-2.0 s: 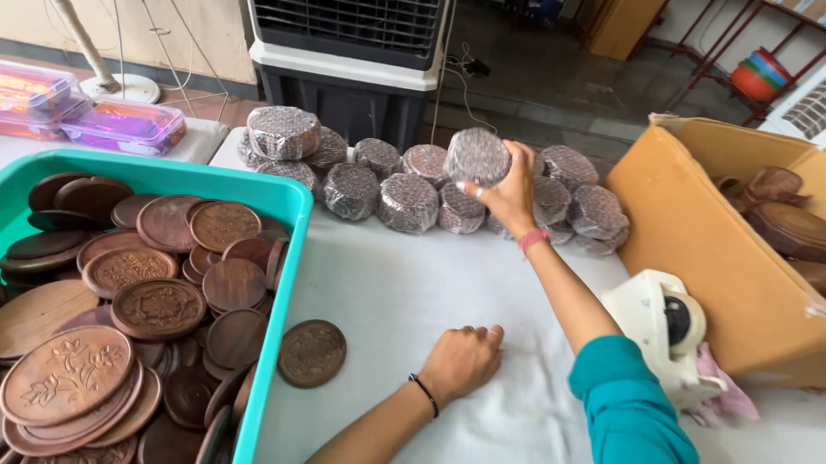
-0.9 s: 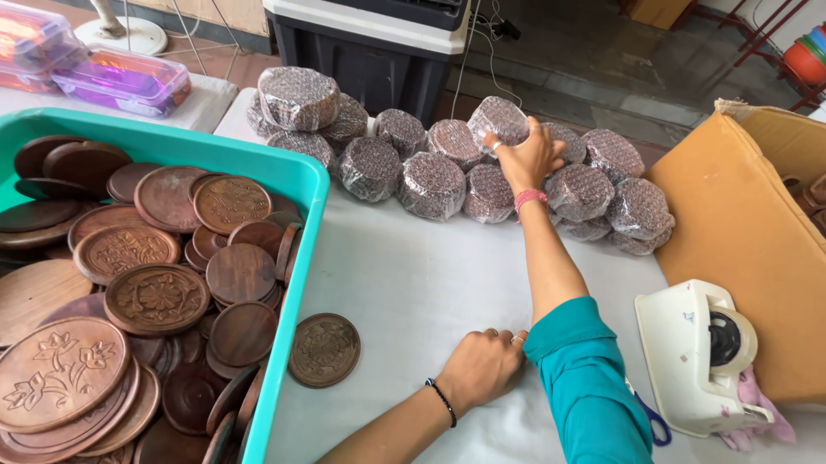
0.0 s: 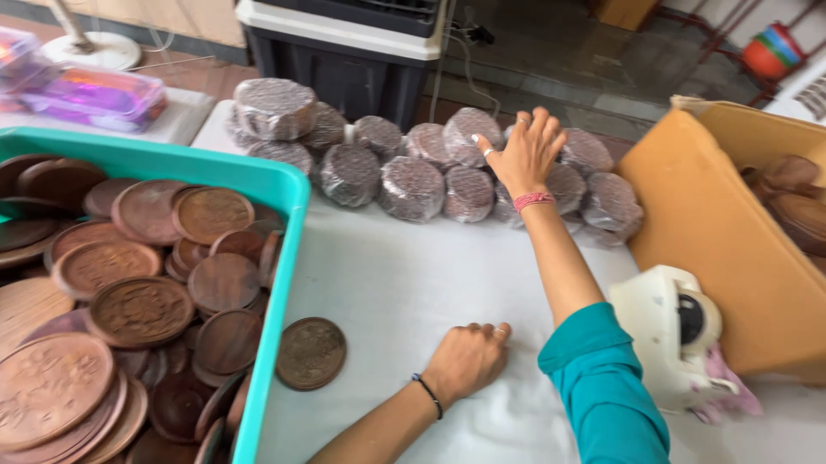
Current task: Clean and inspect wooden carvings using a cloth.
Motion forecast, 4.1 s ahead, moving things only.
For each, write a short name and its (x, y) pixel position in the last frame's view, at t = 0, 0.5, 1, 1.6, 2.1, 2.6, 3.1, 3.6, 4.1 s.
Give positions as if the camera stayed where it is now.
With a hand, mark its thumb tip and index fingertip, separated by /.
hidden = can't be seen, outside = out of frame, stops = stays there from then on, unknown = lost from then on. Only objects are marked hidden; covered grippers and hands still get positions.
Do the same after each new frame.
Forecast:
large round wooden holder: hidden hidden (808, 260) (808, 260) (808, 260) (808, 260) (808, 260) outside outside
left hand: (503, 349)/(498, 340) (512, 346)/(504, 337) (514, 348)/(501, 339) (486, 356)/(480, 352) (503, 356)/(501, 352) (511, 356)/(504, 353) stops
right hand: (478, 140)/(521, 120) outside outside (728, 217)/(742, 189) (756, 209)/(779, 182) outside outside outside outside

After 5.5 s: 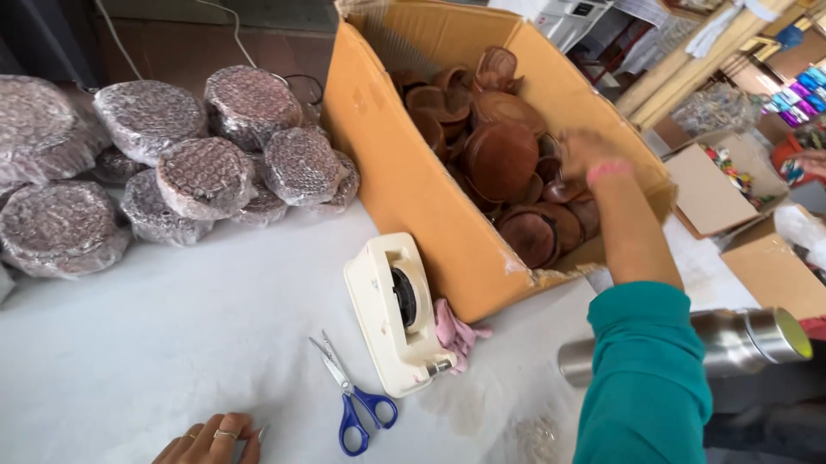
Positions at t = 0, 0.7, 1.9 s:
left hand: (243, 432)/(240, 421) (252, 436)/(247, 419) (264, 421)/(262, 413)
right hand: (561, 160)/(563, 144) (570, 206)/(572, 159) (579, 147)/(593, 114)

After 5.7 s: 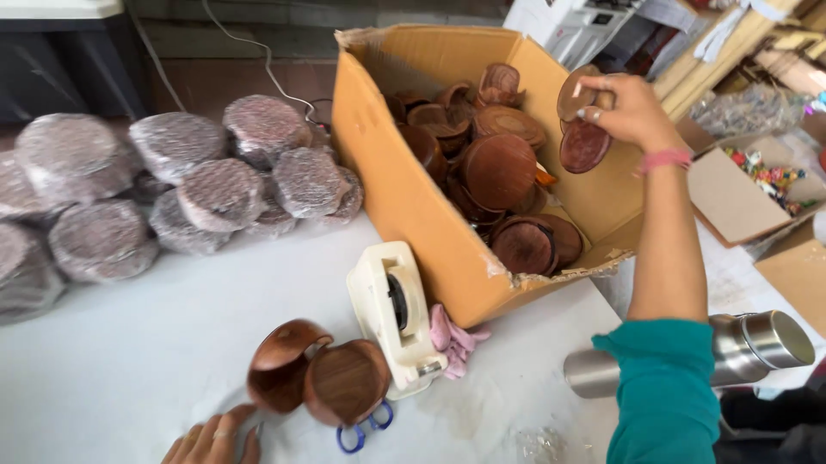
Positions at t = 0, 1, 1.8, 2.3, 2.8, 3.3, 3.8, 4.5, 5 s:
small wooden coaster holder: (284, 365) (284, 365) (284, 365) (252, 333) (209, 434) outside outside outside outside
small wooden coaster holder: (346, 382) (346, 382) (347, 359) (535, 223) hidden hidden hidden hidden hidden
bunch of round wooden coasters: (582, 119) outside outside stops
pink cloth: (454, 340) (454, 340) (454, 340) (454, 340) (454, 340) (464, 311) (354, 363) (203, 414) (238, 398)
left hand: (247, 432)/(238, 408) outside outside (253, 407)/(232, 373) outside outside outside outside outside
right hand: (591, 118)/(584, 85) outside (300, 452)/(303, 415) (523, 261)/(531, 236) (486, 284)/(483, 284) (435, 368)/(446, 345) outside/(301, 460) outside outside

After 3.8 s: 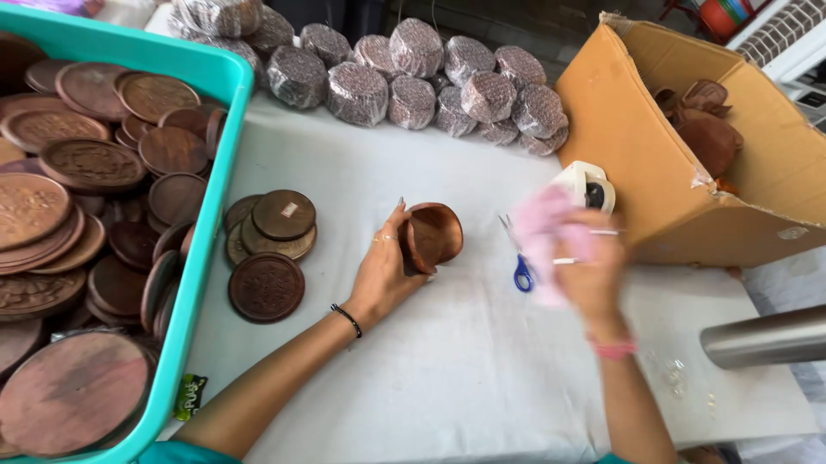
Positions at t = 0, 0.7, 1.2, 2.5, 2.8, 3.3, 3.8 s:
small wooden coaster holder: (432, 236) (473, 219) (485, 243) (573, 255) (568, 271) (540, 263) (557, 257)
pink cloth: (549, 238) (449, 226) (467, 235) (480, 242) stops
left hand: (432, 280)/(404, 211) (426, 272)/(419, 222) (429, 284)/(433, 235) stops
right hand: (562, 241)/(570, 220) (448, 265)/(438, 247) (458, 264)/(451, 243) (455, 261)/(449, 241) (454, 267)/(448, 241) (455, 267)/(448, 243) (457, 274)/(451, 250)

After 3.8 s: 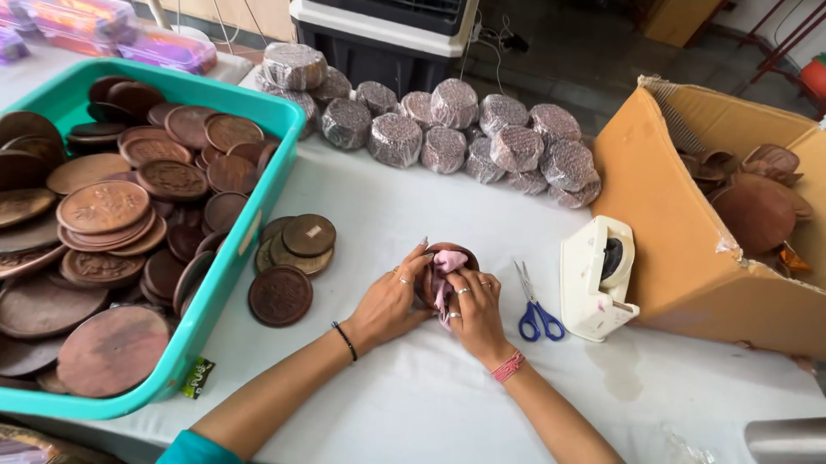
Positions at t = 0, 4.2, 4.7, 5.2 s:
small wooden coaster holder: (447, 272) (455, 264) (452, 263) (459, 258)

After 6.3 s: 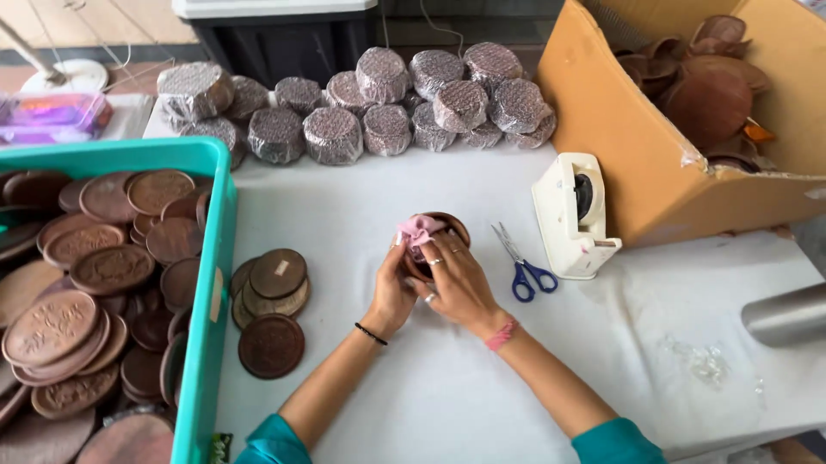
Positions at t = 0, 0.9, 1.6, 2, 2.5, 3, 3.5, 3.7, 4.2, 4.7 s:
small wooden coaster holder: (436, 245) (409, 238) (413, 245) (417, 245) (413, 245) (411, 246) (419, 265) (421, 271) (414, 257) (409, 246)
pink cloth: (419, 232) (406, 232) (414, 245) (425, 248) (419, 251) (447, 245) (435, 233) (414, 224) (435, 232) (466, 212)
left hand: (396, 234)/(431, 226) (390, 234)/(397, 206) (394, 241)/(399, 211) (404, 245)/(402, 211) (392, 242)/(398, 215) (390, 243)/(393, 216) (401, 245)/(414, 231) (395, 246)/(410, 232) (385, 243)/(398, 229) (420, 260)/(396, 219)
right hand: (414, 283)/(422, 241) (415, 260)/(413, 244) (430, 255)/(426, 242) (437, 252)/(434, 244) (421, 252)/(423, 242) (453, 229)/(447, 218) (434, 242)/(429, 220) (424, 246)/(421, 220) (435, 233)/(438, 220) (468, 210)/(475, 197)

